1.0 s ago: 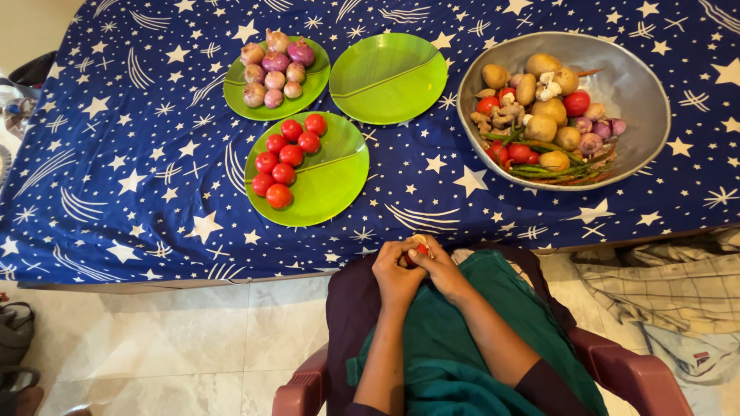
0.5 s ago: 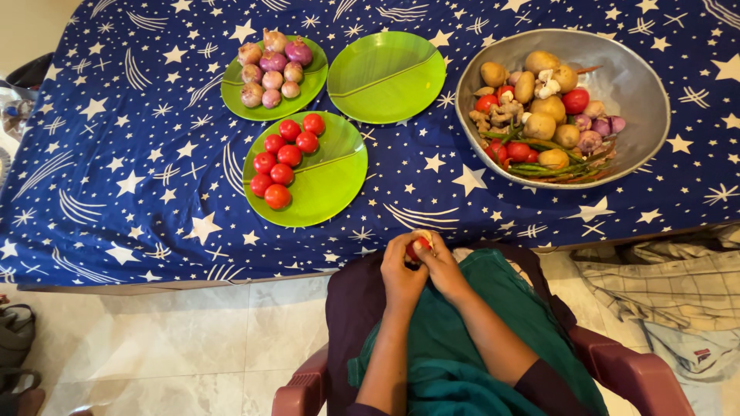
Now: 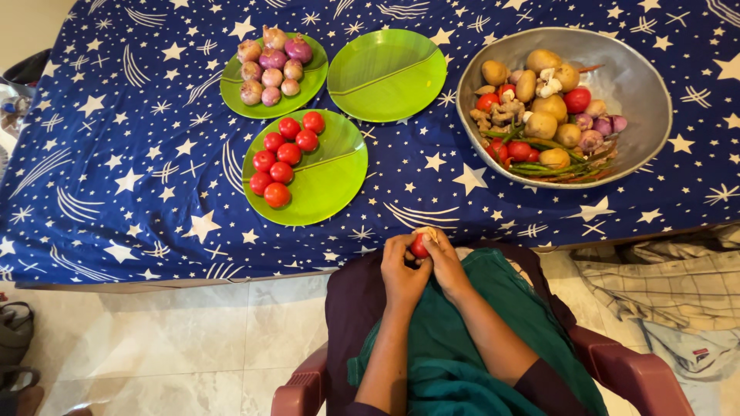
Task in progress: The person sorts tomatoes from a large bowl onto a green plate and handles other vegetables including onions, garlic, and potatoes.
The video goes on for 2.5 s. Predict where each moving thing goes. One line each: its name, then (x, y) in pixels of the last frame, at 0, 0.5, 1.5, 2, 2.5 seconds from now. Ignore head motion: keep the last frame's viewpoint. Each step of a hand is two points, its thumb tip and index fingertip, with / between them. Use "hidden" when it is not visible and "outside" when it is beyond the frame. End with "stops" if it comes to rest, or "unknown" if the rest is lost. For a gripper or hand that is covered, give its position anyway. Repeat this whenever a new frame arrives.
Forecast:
small beige cloth: (428, 232) (425, 236) (428, 234) (425, 246) (444, 221)
right hand: (427, 235)/(417, 233) (419, 242)/(414, 236) (422, 238)/(416, 232) (419, 248)/(415, 238) (447, 213)/(438, 204)

